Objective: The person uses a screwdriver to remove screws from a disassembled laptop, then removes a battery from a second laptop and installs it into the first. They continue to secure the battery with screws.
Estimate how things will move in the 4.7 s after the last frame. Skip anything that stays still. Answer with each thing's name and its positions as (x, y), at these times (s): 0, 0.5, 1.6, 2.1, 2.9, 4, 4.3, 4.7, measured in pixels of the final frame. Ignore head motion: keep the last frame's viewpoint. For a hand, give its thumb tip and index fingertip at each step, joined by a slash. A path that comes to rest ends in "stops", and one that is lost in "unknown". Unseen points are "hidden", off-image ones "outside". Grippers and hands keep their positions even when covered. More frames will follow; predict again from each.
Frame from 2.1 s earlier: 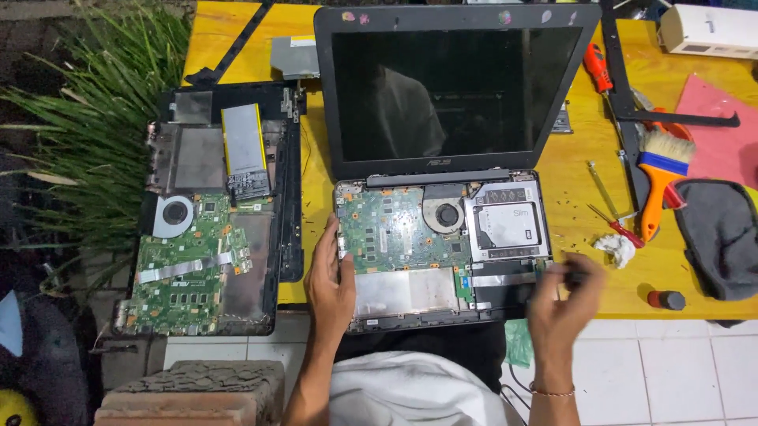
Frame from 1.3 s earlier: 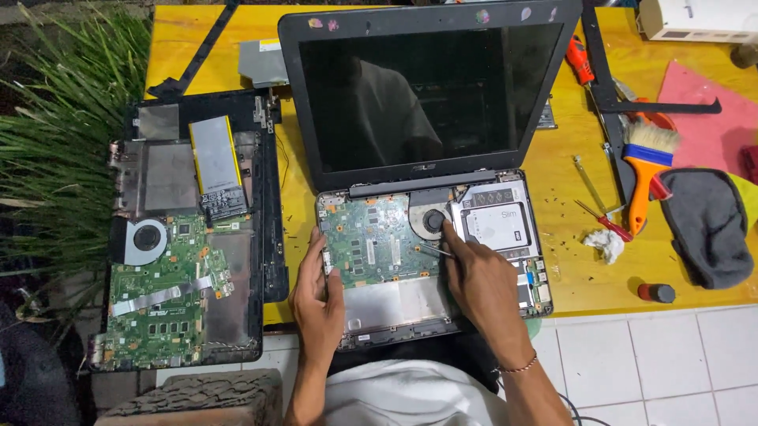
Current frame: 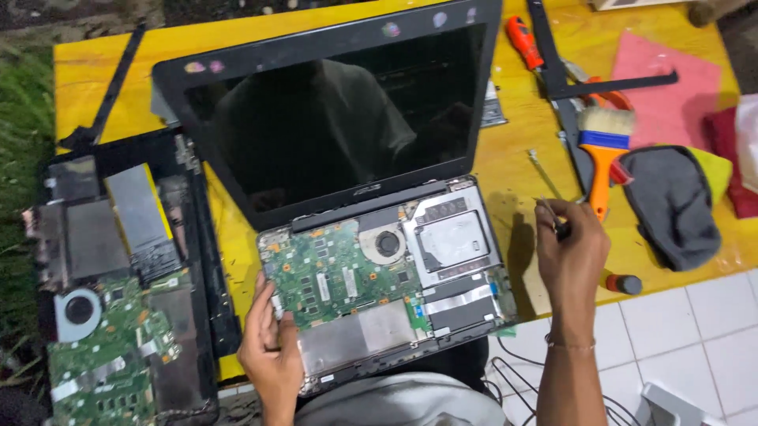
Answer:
small screwdriver with red and black handle: (560, 227) (598, 205) (534, 277) (425, 329) (403, 345) (418, 369) (422, 358) (456, 347)
left hand: (287, 316)/(270, 286) (286, 313)/(266, 285) (282, 330)/(260, 305) (392, 337)/(388, 324) (369, 339)/(365, 328) (366, 348)/(365, 337) (387, 354)/(388, 329) (386, 276)/(384, 255)
right hand: (546, 211)/(542, 207) (589, 199)/(578, 186) (523, 269)/(519, 258) (400, 321)/(396, 323) (406, 357)/(390, 330) (407, 369)/(390, 354) (416, 361)/(403, 345) (448, 346)/(435, 327)

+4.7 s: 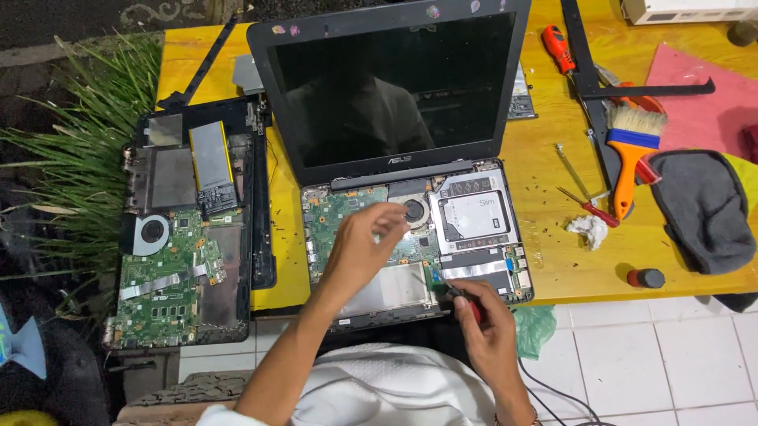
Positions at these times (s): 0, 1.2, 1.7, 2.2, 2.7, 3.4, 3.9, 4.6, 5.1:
small screwdriver with red and black handle: (467, 302) (480, 300) (481, 301) (477, 295) (486, 245) (461, 219) (451, 215) (429, 177) (415, 171)
left hand: (408, 229)/(408, 212) (405, 230)/(414, 227) (427, 191)/(423, 193) (430, 195)/(413, 190) (428, 197)/(423, 167) (432, 196)/(423, 169) (432, 198)/(421, 170) (435, 188)/(419, 171) (430, 184)/(408, 174)
right hand: (459, 299)/(449, 283) (475, 297)/(466, 280) (473, 297)/(466, 281) (471, 292)/(464, 275) (472, 243)/(476, 234) (454, 223)/(457, 210) (452, 218)/(448, 210) (438, 185)/(431, 185) (423, 186)/(411, 164)

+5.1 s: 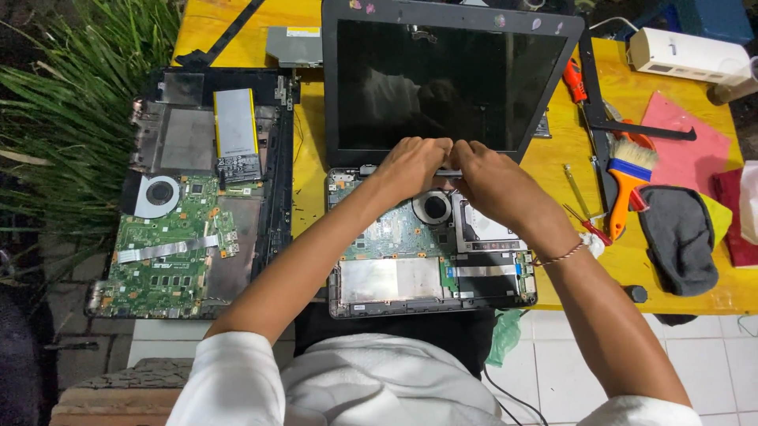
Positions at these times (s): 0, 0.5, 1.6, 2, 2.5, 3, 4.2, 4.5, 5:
left hand: (455, 185)/(434, 173) (450, 184)/(437, 172) (451, 185)/(438, 171) (454, 184)/(434, 174) (453, 184)/(435, 173) (445, 178)/(434, 177) (448, 180)/(441, 176) (442, 181)/(439, 176) (438, 183)/(439, 175)

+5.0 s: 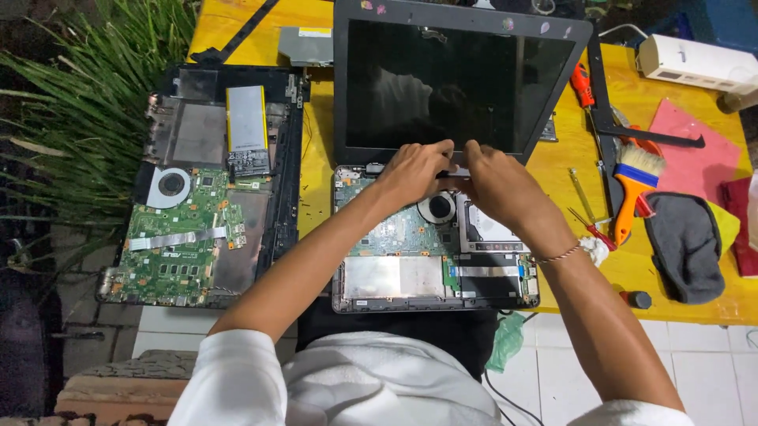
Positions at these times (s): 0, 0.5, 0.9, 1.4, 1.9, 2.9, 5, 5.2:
small screwdriver with red and black handle: (459, 169) (460, 168) (457, 166) (502, 179) (551, 279) (556, 310) hidden hidden
left hand: (442, 182)/(444, 175) (445, 181)/(445, 174) (453, 186)/(443, 174) (438, 185)/(445, 169) (336, 221)/(329, 195) (328, 234)/(330, 205) (336, 220)/(333, 200) (338, 222)/(333, 199)
right hand: (468, 185)/(461, 167) (470, 187)/(458, 166) (468, 185)/(455, 166) (486, 192)/(486, 169) (576, 274)/(562, 266) (535, 299)/(541, 312) unknown

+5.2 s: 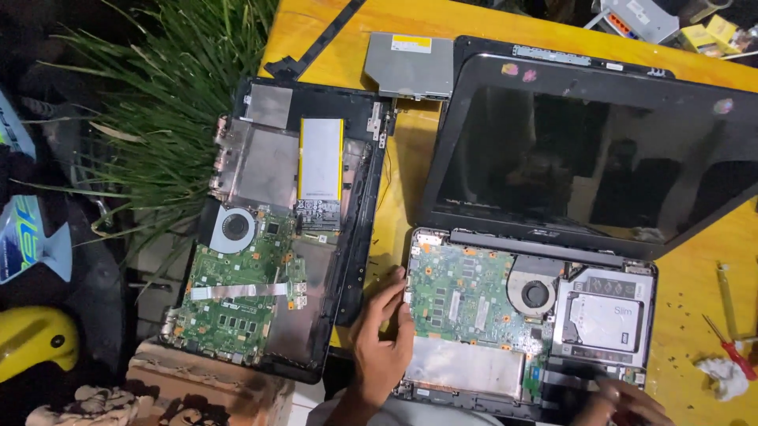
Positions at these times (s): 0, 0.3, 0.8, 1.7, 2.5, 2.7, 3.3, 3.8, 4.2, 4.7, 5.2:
small screwdriver with red and black handle: hidden hidden (586, 425) hidden hidden hidden (749, 379) (703, 273) (725, 294) stops
left hand: (406, 307)/(404, 281) (405, 307)/(400, 282) (402, 313)/(401, 286) (401, 312)/(405, 288) (430, 309)/(428, 279) (430, 309)/(430, 280) (434, 314)/(430, 277) (399, 305)/(413, 278) (414, 270)/(403, 234) (418, 256)/(416, 228) (379, 260)/(347, 216)
right hand: (596, 394)/(595, 415) (485, 374)/(496, 371) (546, 392)/(561, 411) unknown

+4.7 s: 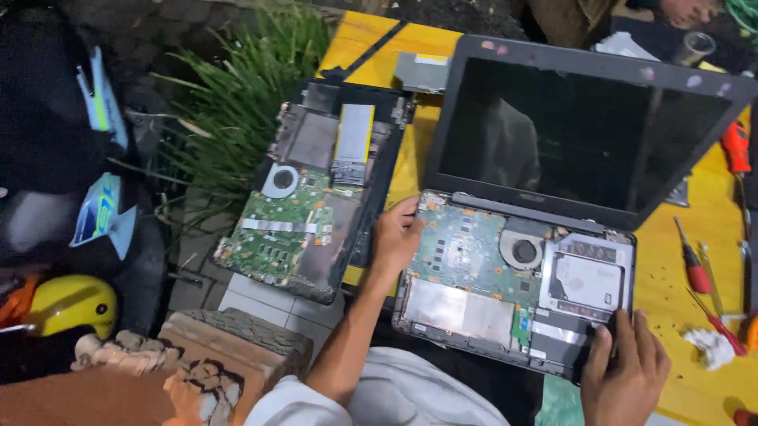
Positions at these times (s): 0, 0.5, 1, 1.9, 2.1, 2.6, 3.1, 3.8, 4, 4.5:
flat laptop battery, silver with yellow edges and black back: (353, 144) (353, 144) (354, 137) (433, 313) (439, 305) (476, 298) (465, 292) (454, 322) (452, 314) (466, 337)
left hand: (423, 218)/(424, 196) (390, 200)/(368, 165) (367, 157)/(338, 122) (427, 345)/(444, 274) (440, 340)/(449, 261) (422, 310)/(439, 272) (423, 282)/(426, 269) (408, 295)/(429, 279) (407, 294)/(422, 276) (427, 333)/(432, 314)
right hand: (605, 329)/(621, 311) (610, 338)/(626, 322) (626, 356)/(640, 345) (426, 401)/(458, 332) (463, 359)/(466, 327) (508, 344)/(518, 381) (502, 324)/(490, 312) (503, 355)/(488, 335) (520, 350)/(542, 319) (517, 361)/(523, 344)

